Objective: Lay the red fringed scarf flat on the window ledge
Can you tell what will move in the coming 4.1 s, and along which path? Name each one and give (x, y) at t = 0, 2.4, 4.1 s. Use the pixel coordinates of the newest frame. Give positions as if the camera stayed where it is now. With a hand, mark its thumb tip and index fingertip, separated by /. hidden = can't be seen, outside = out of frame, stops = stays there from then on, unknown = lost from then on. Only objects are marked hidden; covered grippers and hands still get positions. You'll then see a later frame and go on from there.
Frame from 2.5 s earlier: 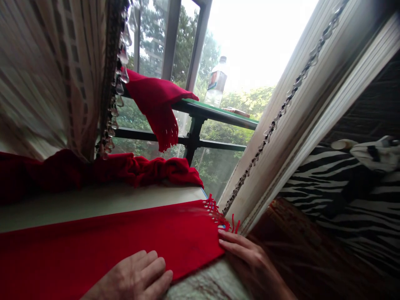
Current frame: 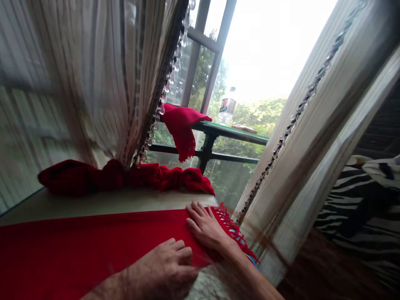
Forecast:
red fringed scarf: (116, 246) (126, 255) (100, 252)
right hand: (186, 221)/(186, 207) (179, 212)/(179, 204) (166, 226)/(161, 213)

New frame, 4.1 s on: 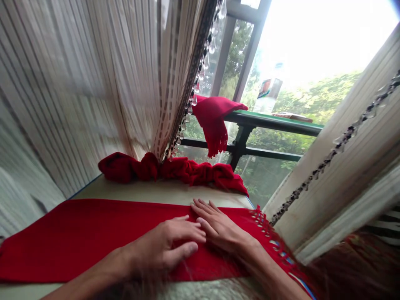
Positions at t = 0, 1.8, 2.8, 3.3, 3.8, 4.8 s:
red fringed scarf: (141, 233) (179, 219) (161, 231) (162, 235) (155, 233) (155, 232)
right hand: (197, 220)/(191, 206) (189, 216)/(189, 201) (178, 217)/(177, 200) (172, 227)/(170, 208) stops

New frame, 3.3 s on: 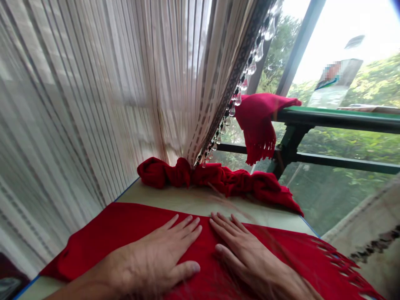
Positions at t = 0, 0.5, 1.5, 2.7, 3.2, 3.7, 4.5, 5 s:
red fringed scarf: (203, 254) (196, 252) (196, 251) (189, 259) (169, 250) (164, 253) (183, 255) (196, 254)
left hand: (199, 270)/(204, 231) outside outside/(194, 296) (188, 237)/(193, 212) (129, 180)/(132, 185) (73, 247)/(57, 270) (73, 254)/(58, 268) (115, 255)/(128, 228)

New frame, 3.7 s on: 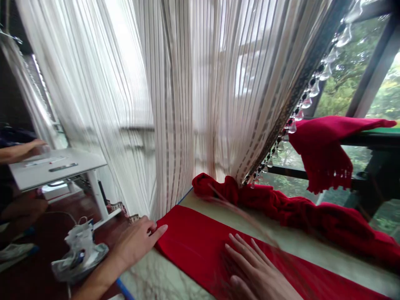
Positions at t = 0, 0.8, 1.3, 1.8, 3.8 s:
red fringed scarf: (222, 254) (237, 265) (249, 268) (256, 277) (266, 258)
left hand: (163, 226)/(154, 238) (162, 231)/(154, 238) (188, 241)/(193, 224) (190, 233)/(198, 217) outside/(339, 270)
right hand: (227, 280)/(222, 246) outside/(222, 251) unknown

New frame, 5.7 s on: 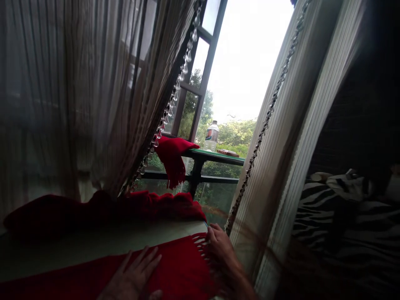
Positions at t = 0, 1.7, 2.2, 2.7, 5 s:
red fringed scarf: (103, 279) (88, 290) (88, 290) hidden hidden

